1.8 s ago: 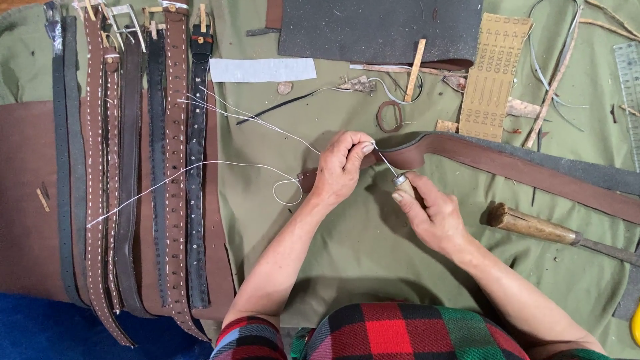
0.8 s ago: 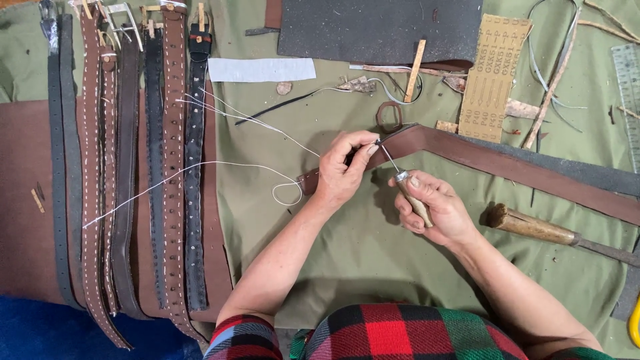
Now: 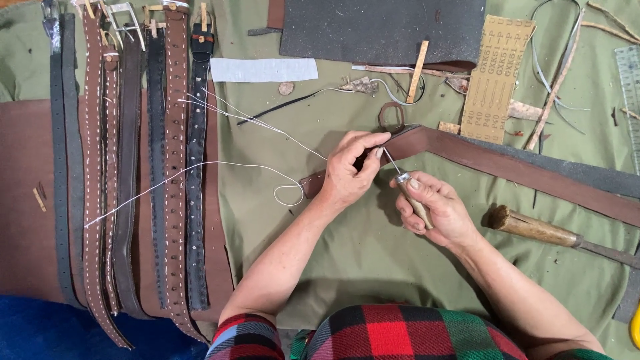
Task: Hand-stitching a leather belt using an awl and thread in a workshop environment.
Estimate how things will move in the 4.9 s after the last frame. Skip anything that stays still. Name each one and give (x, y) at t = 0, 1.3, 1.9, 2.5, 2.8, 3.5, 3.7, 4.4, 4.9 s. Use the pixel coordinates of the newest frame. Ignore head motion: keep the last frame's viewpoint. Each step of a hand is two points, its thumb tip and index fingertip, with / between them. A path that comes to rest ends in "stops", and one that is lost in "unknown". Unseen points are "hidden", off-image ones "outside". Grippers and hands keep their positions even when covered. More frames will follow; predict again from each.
right hand: (411, 180)/(398, 185) (406, 185)/(399, 184) (413, 182)/(404, 185) (415, 177)/(406, 184) (404, 192)/(408, 174) (410, 187)/(408, 181) (408, 188)/(413, 169) (415, 187)/(418, 174) (415, 193)/(421, 176)

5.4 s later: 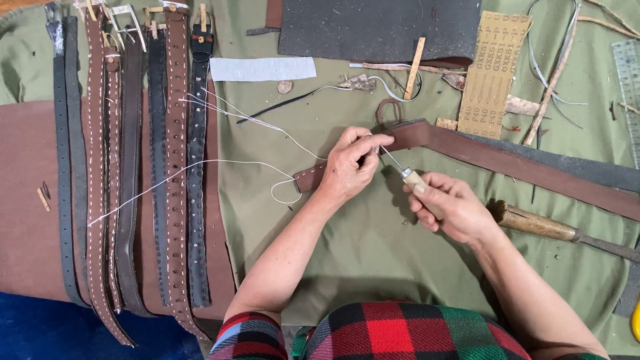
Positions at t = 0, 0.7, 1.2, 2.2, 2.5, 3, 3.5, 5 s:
wooden-handled stitching awl: (410, 177) (416, 179) (425, 184) (403, 138) (400, 141) (430, 126) (403, 148) (425, 144)
long brown and black leather strap: (438, 138) (440, 140) (434, 128) (434, 134) (434, 134) (452, 141) (440, 135) (446, 136)
left hand: (371, 148)/(388, 139) (371, 148)/(385, 136) (351, 136)/(350, 111) (372, 149)/(371, 124) (376, 153)/(378, 129) stops
right hand: (417, 184)/(411, 191) (419, 190)/(413, 172) (425, 194)/(420, 179) (383, 144)/(391, 136) (390, 144)/(400, 136) (393, 142)/(408, 137) (392, 147)/(396, 142) (400, 149)/(410, 153)

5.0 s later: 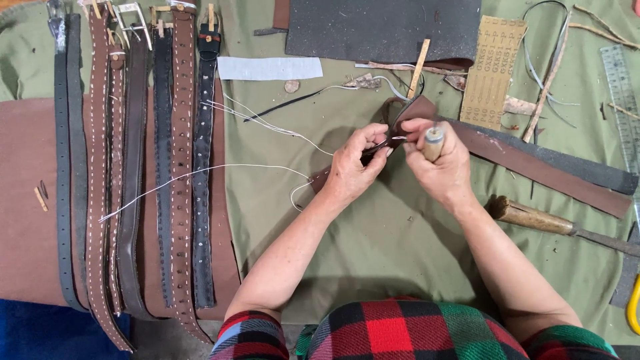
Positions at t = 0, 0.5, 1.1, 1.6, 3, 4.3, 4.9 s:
wooden-handled stitching awl: (434, 139) (459, 121) (405, 150) (453, 123) (473, 120) (475, 127) (504, 116)
long brown and black leather strap: (454, 131) (478, 141) (453, 127) (483, 140) (508, 152) (506, 145) (523, 157)
white stitching thread: (304, 138) (308, 140) (313, 141) (314, 139) (321, 151) (329, 149) (331, 149)
left hand: (387, 150)/(384, 126) (390, 150)/(392, 128) (388, 151)/(390, 129) (392, 153)/(393, 130) (422, 144)/(420, 125) (426, 142)/(430, 126) (428, 137)/(429, 129)
right hand: (408, 144)/(419, 148) (414, 130)/(434, 137) (395, 151)/(401, 141) (413, 139)/(429, 138) (435, 128)/(446, 129) (430, 133)/(451, 138) (452, 123)/(476, 129)

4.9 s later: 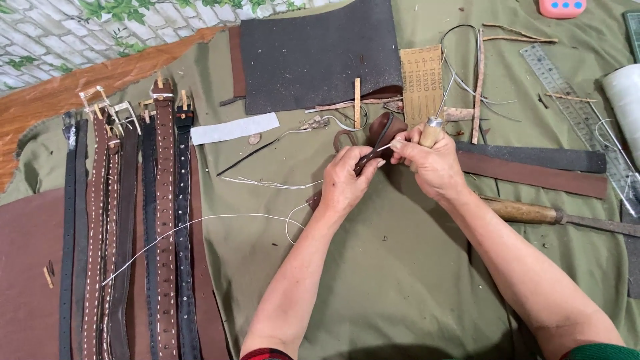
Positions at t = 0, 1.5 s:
wooden-handled stitching awl: (432, 129) outside
long brown and black leather strap: (462, 160) (430, 155)
wooden-handled metal file: (555, 216) outside
right hand: (392, 144)/(413, 145) outside

